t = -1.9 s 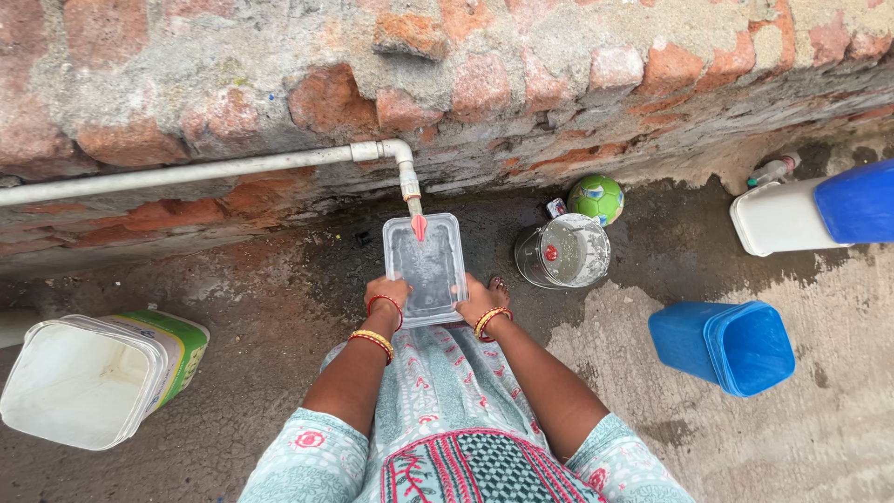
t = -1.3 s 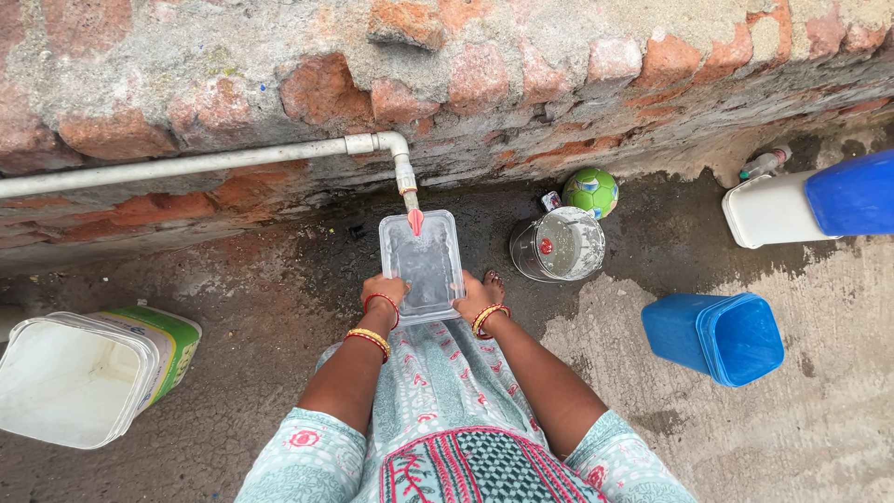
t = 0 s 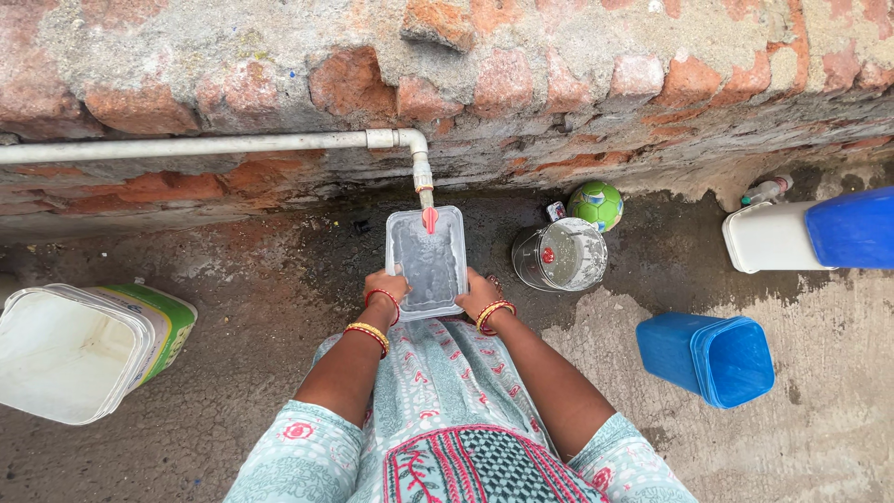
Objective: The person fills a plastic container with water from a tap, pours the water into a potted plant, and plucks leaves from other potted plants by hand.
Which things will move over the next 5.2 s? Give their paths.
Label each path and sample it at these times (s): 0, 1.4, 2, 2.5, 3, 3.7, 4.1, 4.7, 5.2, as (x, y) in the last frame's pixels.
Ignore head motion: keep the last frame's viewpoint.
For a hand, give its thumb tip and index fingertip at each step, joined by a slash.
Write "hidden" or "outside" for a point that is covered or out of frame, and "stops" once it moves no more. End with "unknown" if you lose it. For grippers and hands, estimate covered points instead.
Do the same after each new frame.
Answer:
clear rectangular plastic container: (426, 263) (420, 275) (422, 278) (435, 297) (480, 320) (623, 404) outside outside outside
red tap handle: (429, 219) (432, 215) (441, 229) (451, 244) (451, 244) (451, 244) hidden hidden hidden
left hand: (406, 285)/(402, 270) (400, 290)/(399, 278) (403, 294)/(400, 286) (410, 311)/(409, 298) (450, 331)/(455, 315) (577, 407)/(577, 380) outside/(665, 483) outside outside
right hand: (458, 299)/(459, 274) (444, 243)/(445, 233) (436, 250)/(440, 243) (487, 273)/(495, 275) (496, 360)/(511, 354) (617, 463)/(646, 433) outside outside outside

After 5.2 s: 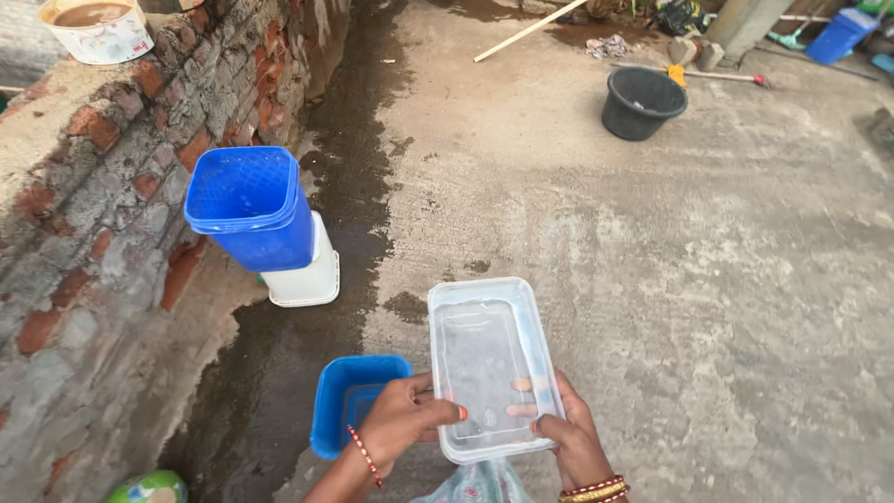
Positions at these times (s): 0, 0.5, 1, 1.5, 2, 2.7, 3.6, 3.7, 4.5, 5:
clear rectangular plastic container: (492, 367) (507, 216) (487, 116) (466, 42) outside outside outside outside outside outside
left hand: (460, 413)/(463, 392) (493, 242)/(490, 240) (473, 130)/(468, 133) (458, 47)/(456, 55) outside outside outside outside outside outside
right hand: (543, 426)/(533, 369) (557, 249)/(538, 218) (525, 137)/(513, 122) (501, 57)/(488, 47) outside outside outside outside outside outside

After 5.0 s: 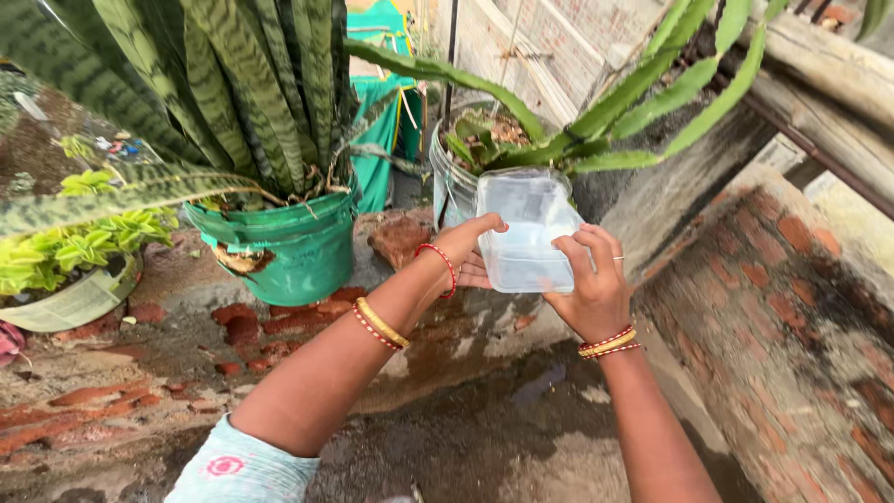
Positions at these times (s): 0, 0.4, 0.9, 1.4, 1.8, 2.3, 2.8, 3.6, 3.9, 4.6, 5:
clear rectangular plastic container: (529, 232) (525, 228) (533, 276) (515, 211) (520, 198) (563, 243) (541, 177) (582, 210) (608, 230) (605, 186) (604, 164)
left hand: (503, 227)/(492, 249) (501, 216)/(495, 238) (491, 301)/(479, 284) (487, 301)/(477, 258) (485, 311)/(487, 277) (486, 326)/(496, 312) (478, 310)/(486, 298) (485, 326)/(497, 316) (483, 338)/(500, 330) (465, 317)/(482, 305) (472, 328)/(491, 317)
right hand: (543, 279)/(556, 241) (538, 274)/(555, 239) (549, 323)/(576, 297) (537, 249)/(558, 194) (533, 232)/(560, 178) (586, 280)/(615, 228) (559, 216)/(579, 135) (602, 253)/(640, 178) (625, 272)/(653, 183) unknown

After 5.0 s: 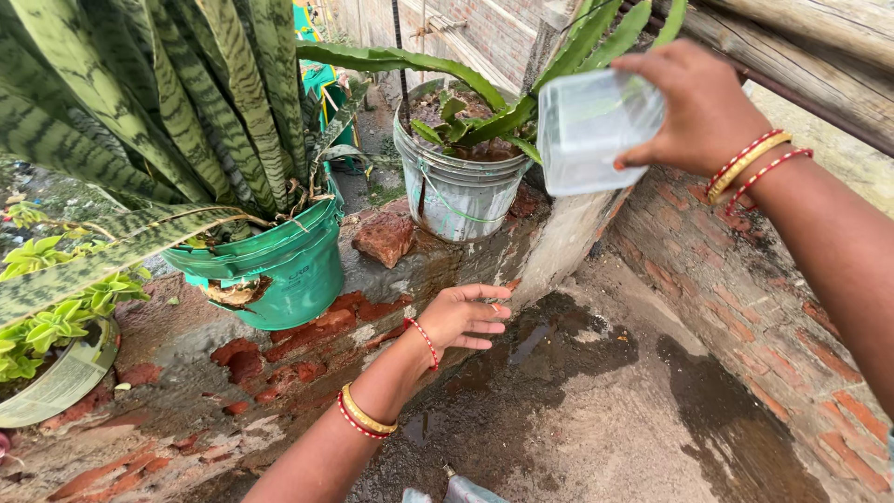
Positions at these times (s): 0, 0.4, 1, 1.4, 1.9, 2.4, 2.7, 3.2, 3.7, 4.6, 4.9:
clear rectangular plastic container: (598, 130) (560, 102) (547, 63) (575, 83) (607, 145) (541, 307) (499, 349) (450, 393) outside outside outside
left hand: (494, 310)/(507, 296) (508, 302)/(518, 290) (504, 306)/(513, 296) (514, 313)/(523, 302) (522, 315)/(531, 306) (519, 330)/(527, 345) (483, 404)/(483, 397) (455, 459)/(434, 443) outside outside outside
right hand: (619, 171)/(616, 66) (585, 134)/(564, 44) (569, 111)/(565, 13) (594, 133)/(596, 36) (621, 189)/(616, 107) (567, 351)/(562, 328) (530, 424)/(534, 391) (504, 401)/(502, 366) outside/(411, 485) outside outside

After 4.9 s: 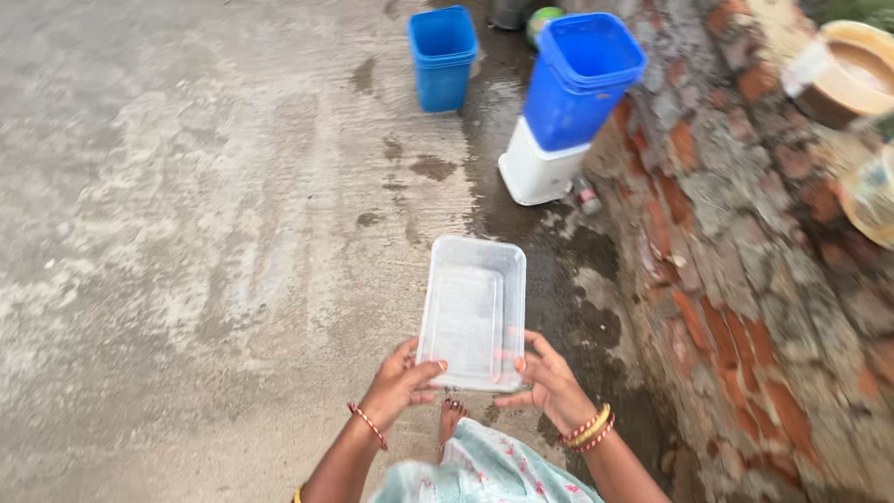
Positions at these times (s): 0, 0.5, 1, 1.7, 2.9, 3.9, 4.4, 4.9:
clear rectangular plastic container: (474, 312) (363, 153) (335, 26) outside outside outside outside outside
left hand: (442, 366)/(430, 342) (340, 191)/(342, 193) (309, 47)/(312, 58) outside outside outside outside outside
right hand: (520, 358)/(510, 334) (403, 167)/(405, 163) (354, 29)/(361, 38) outside outside outside outside outside

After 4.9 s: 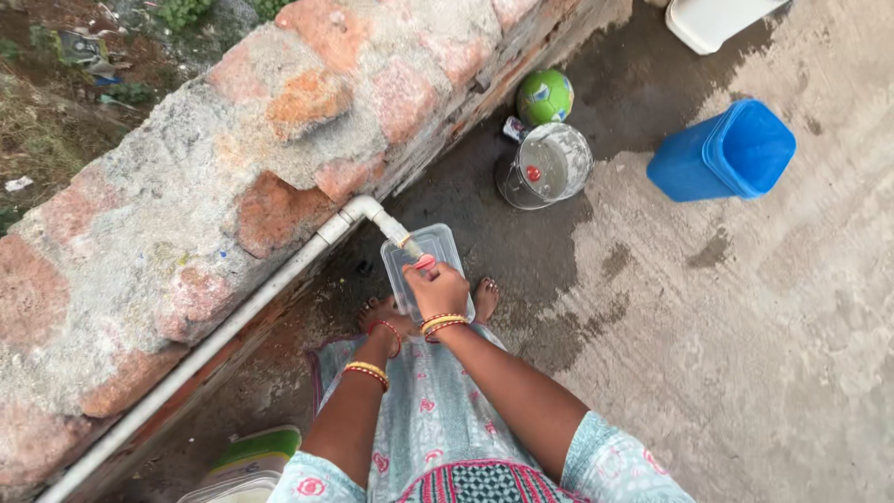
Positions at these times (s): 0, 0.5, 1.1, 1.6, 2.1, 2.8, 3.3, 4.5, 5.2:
red tap handle: (425, 261) (412, 261) (401, 267) (396, 276) (406, 271) stops
left hand: (420, 325)/(399, 292) (415, 320)/(406, 292) (412, 332)/(401, 301) (410, 330)/(399, 296) (405, 331)/(397, 296) (409, 326)/(402, 294) (409, 321)/(401, 289) (403, 320)/(399, 288) (400, 317)/(395, 280)
right hand: (405, 266)/(427, 283) (400, 259)/(420, 269) (412, 270)/(424, 260) (417, 281)/(423, 266) (457, 306)/(470, 293) (452, 313)/(454, 287) (453, 315)/(453, 289) (446, 314)/(449, 293) (446, 307)/(456, 281)

